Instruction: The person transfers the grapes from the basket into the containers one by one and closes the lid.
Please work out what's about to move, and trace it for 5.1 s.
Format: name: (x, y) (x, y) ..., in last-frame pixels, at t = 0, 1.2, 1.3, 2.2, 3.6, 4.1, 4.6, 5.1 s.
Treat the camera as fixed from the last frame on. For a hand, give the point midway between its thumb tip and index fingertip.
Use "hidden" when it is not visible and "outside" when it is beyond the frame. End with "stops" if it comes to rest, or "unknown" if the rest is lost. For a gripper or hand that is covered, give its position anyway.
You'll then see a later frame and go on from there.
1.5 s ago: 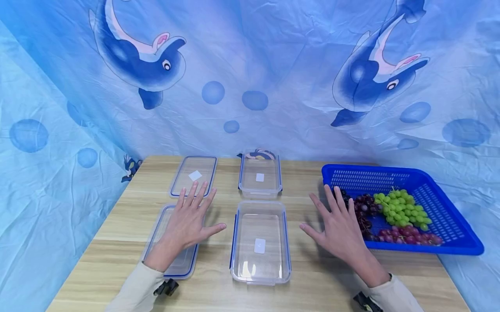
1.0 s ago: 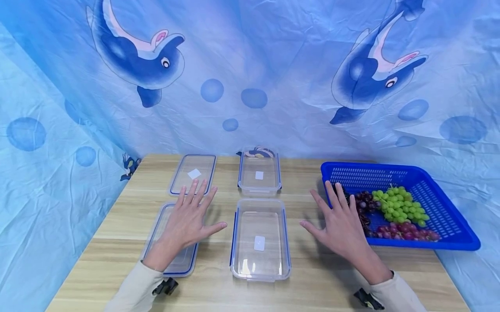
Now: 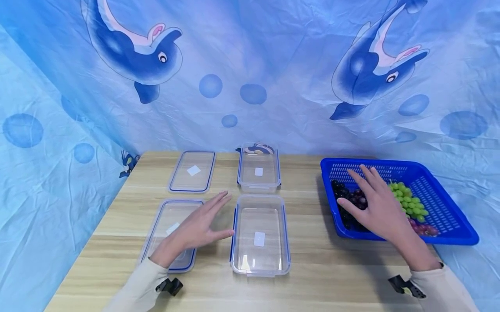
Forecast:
dark red grape bunch: (359, 199) (359, 199) (359, 199) (362, 203) (362, 199) (364, 189) (366, 176) (354, 167)
left hand: (228, 215) (233, 237) unknown
right hand: (342, 186) (364, 188) (364, 190) (359, 197) (365, 198) (373, 189) (377, 176) (365, 166)

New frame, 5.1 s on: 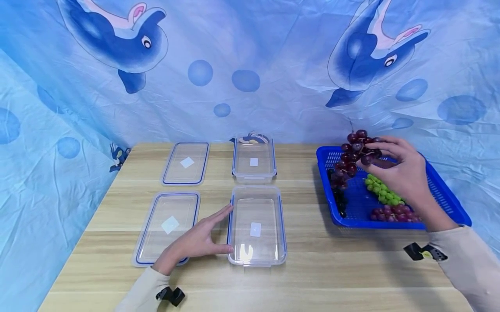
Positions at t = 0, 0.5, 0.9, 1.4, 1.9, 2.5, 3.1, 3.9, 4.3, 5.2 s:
dark red grape bunch: (352, 158) (314, 173) (280, 200) (255, 226) (249, 226) stops
right hand: (362, 156) (321, 173) (285, 200) (256, 224) (247, 221) (240, 218) (245, 212) (300, 178) (336, 162) (336, 181)

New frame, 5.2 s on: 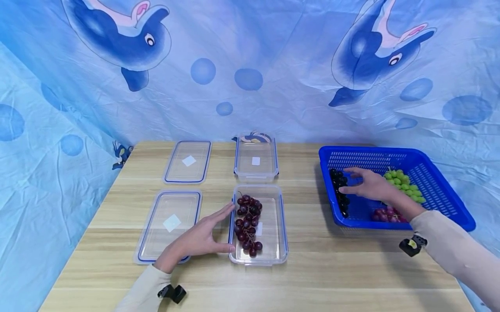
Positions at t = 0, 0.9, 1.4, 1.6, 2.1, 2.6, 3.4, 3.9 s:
black grape bunch: (341, 191) (341, 189) (342, 190) (342, 190) (343, 186) (348, 175) (353, 158) (321, 179)
right hand: (338, 180) (335, 187) (336, 188) (336, 187) (341, 181) (352, 172) (359, 154) (323, 173)

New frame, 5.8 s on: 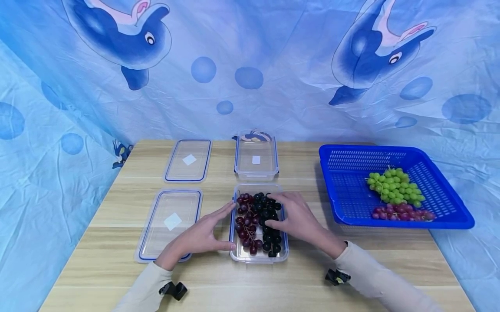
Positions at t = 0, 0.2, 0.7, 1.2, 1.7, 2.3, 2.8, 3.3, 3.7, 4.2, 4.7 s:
black grape bunch: (269, 223) (269, 222) (268, 221) (269, 236) stops
large clear lid with blue seal: (170, 224) (170, 224) (170, 224) (170, 224) (170, 224) (170, 224) (170, 224) (170, 224) (170, 224) (174, 218) (201, 193)
left hand: (230, 226) (230, 226) (230, 225) (229, 224) (203, 201) (157, 197) (145, 205) (143, 210) (143, 213) (144, 208) (168, 188)
right hand: (263, 211) (262, 210) (262, 206) (267, 203) (266, 194) (220, 195) (193, 204) (194, 214) (194, 218) (195, 212) (225, 188)

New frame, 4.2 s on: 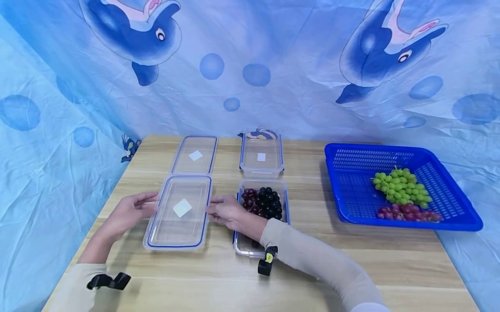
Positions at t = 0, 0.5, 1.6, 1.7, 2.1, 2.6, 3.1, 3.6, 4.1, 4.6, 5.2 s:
large clear lid with blue seal: (180, 211) (207, 188) (267, 149) (268, 148) (274, 155) (270, 179) (269, 187) (266, 197) (265, 207) (264, 212) (264, 214)
left hand: (151, 202) (175, 182) (237, 156) (237, 156) (237, 160) (239, 170) (238, 177) (235, 194) (234, 203) (234, 207) (233, 210)
right hand: (200, 207) (230, 184) (286, 150) (287, 149) (290, 158) (291, 171) (291, 181) (291, 198) (287, 207) (286, 213) (284, 212)

